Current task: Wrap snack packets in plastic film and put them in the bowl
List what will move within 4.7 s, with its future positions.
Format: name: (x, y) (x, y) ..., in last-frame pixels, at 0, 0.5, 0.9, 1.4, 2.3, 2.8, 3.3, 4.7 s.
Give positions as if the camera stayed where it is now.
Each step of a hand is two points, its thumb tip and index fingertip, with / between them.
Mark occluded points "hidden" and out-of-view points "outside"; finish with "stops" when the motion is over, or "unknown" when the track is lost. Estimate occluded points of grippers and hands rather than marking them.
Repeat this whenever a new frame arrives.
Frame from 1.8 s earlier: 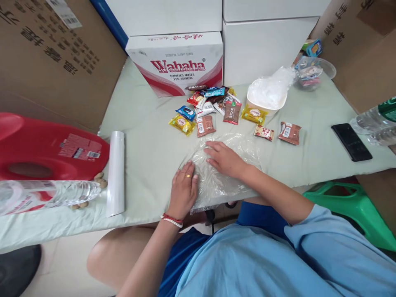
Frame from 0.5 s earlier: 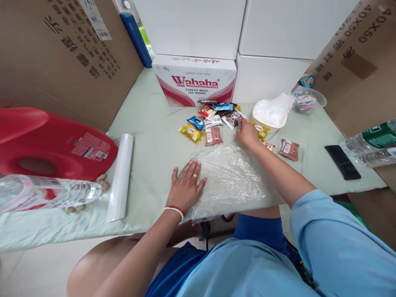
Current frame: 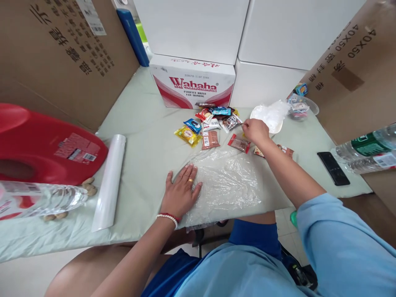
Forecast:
brown snack packet with red ends: (239, 144) (239, 144) (239, 144) (239, 144) (239, 143) (232, 152) (219, 179) (227, 179)
white and dark snack packet: (231, 123) (241, 123) (222, 176) (226, 174) (222, 177) (222, 177) hidden hidden
left hand: (199, 183)/(197, 168) (199, 183)/(198, 167) (199, 183)/(198, 168) (204, 186)/(198, 168) (205, 187)/(198, 167) (205, 187)/(197, 167) (204, 186)/(198, 167) (191, 205)/(192, 204)
right hand: (242, 127)/(242, 127) (242, 125)/(244, 122) (234, 170)/(230, 175) (231, 183)/(223, 172) (237, 149)/(236, 138) (232, 159)/(229, 148) (225, 186)/(216, 175) (260, 191)/(253, 192)

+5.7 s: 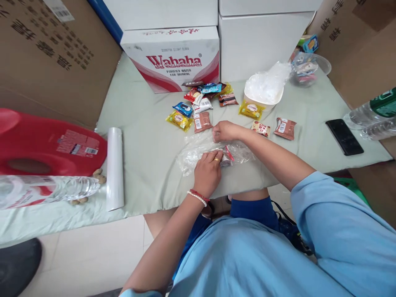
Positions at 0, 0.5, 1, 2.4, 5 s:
clear plastic film sheet: (217, 154) (211, 159) (215, 163) (219, 157) (301, 66)
brown snack packet with red ends: (223, 155) (213, 158) (214, 162) (219, 157) (301, 67)
left hand: (217, 162)/(223, 153) (211, 166)/(219, 163) unknown
right hand: (215, 141)/(214, 138) (220, 159)/(209, 158) (223, 164)/(210, 166) (222, 159)/(222, 164) (299, 64)/(298, 73)

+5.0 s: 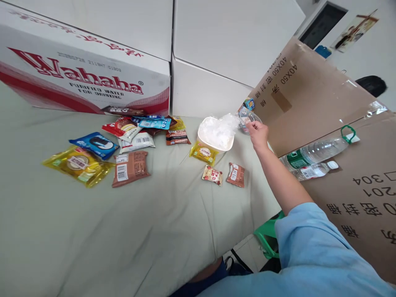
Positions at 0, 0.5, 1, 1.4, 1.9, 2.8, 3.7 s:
clear plastic film sheet: hidden (231, 121) (228, 111) (177, 215) (151, 266) (152, 285) (159, 266)
right hand: (248, 122)/(247, 128) (218, 123)/(222, 118) (231, 119)/(236, 122) (188, 219)/(188, 218) (163, 277)/(166, 249) (163, 283)/(177, 264) (178, 262)/(190, 248)

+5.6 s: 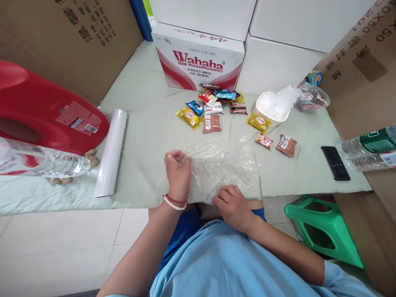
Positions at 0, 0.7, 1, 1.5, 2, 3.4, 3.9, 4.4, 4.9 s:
clear plastic film sheet: (223, 172) (218, 164) (213, 165) (217, 168) (208, 169) stops
orange-brown snack packet with black stripe: (238, 108) (238, 108) (238, 108) (238, 108) (238, 108) (209, 160) (214, 158) (214, 157) hidden
red and cream snack packet: (264, 141) (264, 141) (264, 141) (264, 141) (264, 141) (264, 141) (264, 141) (269, 133) (213, 158)
right hand: (217, 201)/(214, 203) (244, 173)/(245, 160) (227, 175)/(220, 169) (172, 210)/(167, 198) (223, 184)/(217, 183) (213, 163)/(212, 152) (227, 158)/(223, 147) (266, 139)/(265, 133) (214, 154)/(212, 147)

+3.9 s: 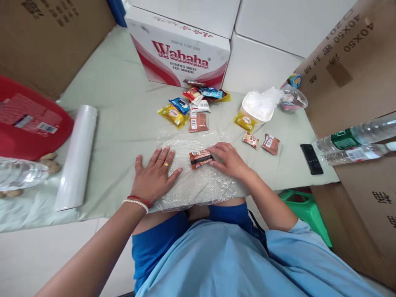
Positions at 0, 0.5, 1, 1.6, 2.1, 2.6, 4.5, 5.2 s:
clear plastic film sheet: (197, 171) (197, 171) (197, 171) (197, 171) (197, 171) (197, 171) (196, 158) (189, 161)
red and cream snack packet: (251, 140) (255, 132) (200, 158) (200, 158) (197, 160) (197, 162) (203, 163) (199, 164)
left hand: (179, 168)/(176, 150) (179, 167)/(176, 150) (179, 167)/(176, 150) (179, 167)/(176, 150) (179, 167)/(176, 150) (172, 168)/(169, 150) (199, 168)/(206, 163) (194, 171)/(202, 167)
right hand: (215, 157)/(211, 147) (253, 139)/(252, 133) (201, 155)/(199, 147) (205, 162)/(197, 150) (201, 166)/(193, 153) (202, 167)/(195, 153) (197, 140)/(193, 132) (202, 166)/(192, 164)

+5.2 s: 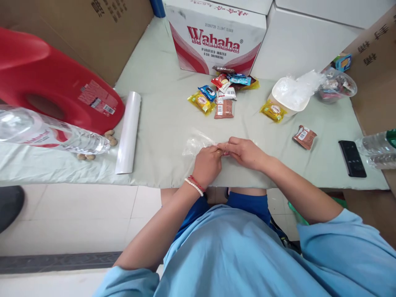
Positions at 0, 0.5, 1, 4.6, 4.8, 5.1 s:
clear plastic film sheet: (213, 147) (217, 149) (230, 148) hidden hidden hidden
right hand: (226, 151)/(216, 149) (225, 157)/(215, 157) (228, 168)/(219, 164) (289, 84)/(287, 84) (285, 87)/(282, 89) (304, 78)/(298, 80)

